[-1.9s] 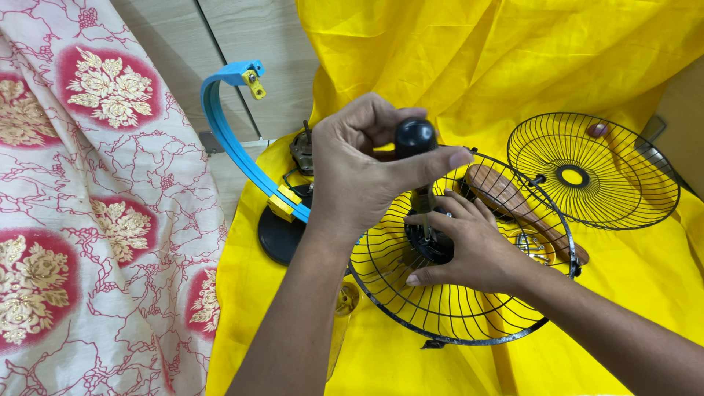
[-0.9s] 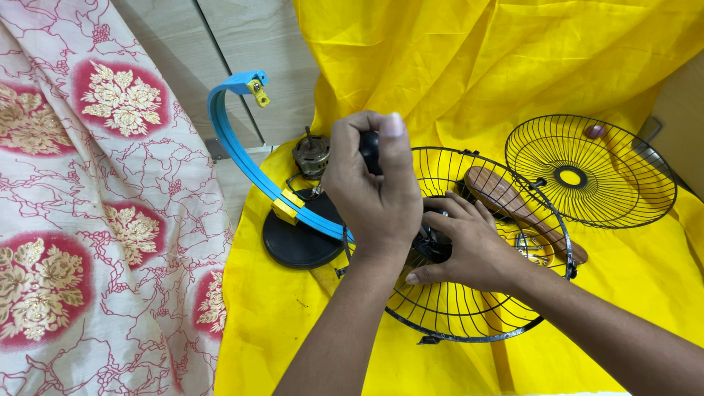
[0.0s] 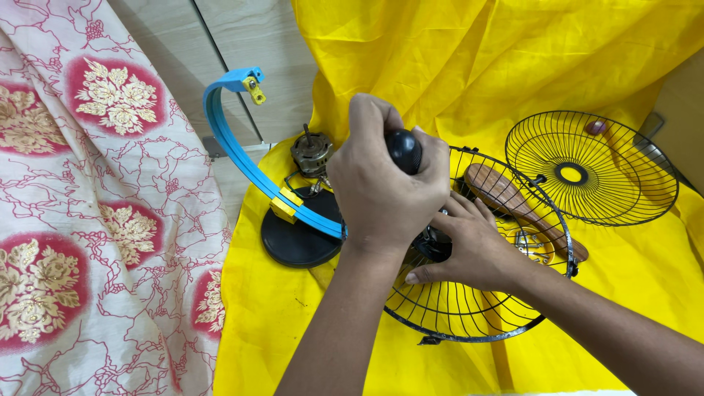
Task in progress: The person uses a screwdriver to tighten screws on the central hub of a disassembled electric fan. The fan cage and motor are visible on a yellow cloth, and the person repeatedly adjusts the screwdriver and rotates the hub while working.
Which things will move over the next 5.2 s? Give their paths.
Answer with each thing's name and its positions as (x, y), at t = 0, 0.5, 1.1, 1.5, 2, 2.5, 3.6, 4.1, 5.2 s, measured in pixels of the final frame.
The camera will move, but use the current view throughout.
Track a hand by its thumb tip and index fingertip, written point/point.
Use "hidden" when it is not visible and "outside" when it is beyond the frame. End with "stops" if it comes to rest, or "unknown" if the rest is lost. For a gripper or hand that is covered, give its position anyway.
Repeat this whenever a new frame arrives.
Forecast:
black-handled screwdriver: (409, 176) (399, 172) (404, 171) (389, 167) (431, 163) (428, 163) (426, 161) (427, 162) (406, 163)
left hand: (420, 129)/(392, 129) (436, 111)/(428, 115) (439, 126)/(410, 112) (401, 105)/(383, 124) (437, 128)/(443, 99) (436, 124)/(436, 95) (455, 109)/(457, 128) (475, 126)/(436, 126) (409, 106)/(428, 129)

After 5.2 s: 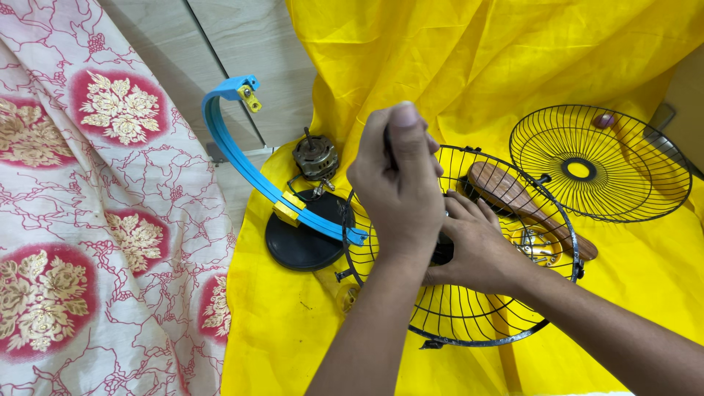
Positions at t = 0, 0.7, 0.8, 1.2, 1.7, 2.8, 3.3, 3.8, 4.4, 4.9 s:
black-handled screwdriver: (405, 165) (423, 171) (425, 169) (404, 155) (443, 165) (425, 158) (450, 161) (445, 156) (429, 159) (428, 174)
left hand: (405, 109)/(425, 130) (420, 112)/(467, 58) (427, 96)/(474, 69) (410, 83)/(412, 108) (466, 130)/(476, 115) (450, 131)/(442, 99) (491, 124)/(473, 116) (464, 123)/(473, 106) (474, 114)/(445, 121) (414, 118)/(446, 129)
right hand: (416, 284)/(414, 212) (415, 284)/(408, 215) (415, 284)/(408, 216) (416, 283)/(413, 212) (413, 286)/(414, 196) (412, 286)/(410, 208) (417, 280)/(411, 204) (410, 282)/(410, 220) (414, 283)/(411, 213) (413, 286)/(418, 222)

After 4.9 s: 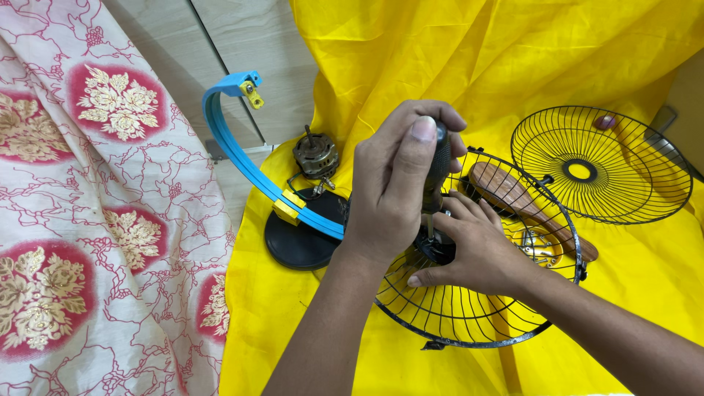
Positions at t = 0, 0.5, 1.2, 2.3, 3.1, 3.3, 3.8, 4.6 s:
black-handled screwdriver: (436, 176) (439, 164) (416, 167) (440, 155) (451, 164) (434, 165) (442, 163) (420, 153)
left hand: (424, 119)/(454, 131) (485, 118)/(440, 136) (441, 123)/(422, 102) (488, 106)/(447, 111) (509, 141)/(481, 92) (502, 129)/(462, 102) (495, 143)/(457, 100) (479, 81)/(422, 102)
right hand: (414, 287)/(419, 223) (416, 290)/(414, 221) (421, 286)/(416, 210) (414, 288)/(413, 214) (417, 280)/(414, 209) (416, 284)/(413, 212) (415, 283)/(411, 214) (426, 246)/(428, 223)

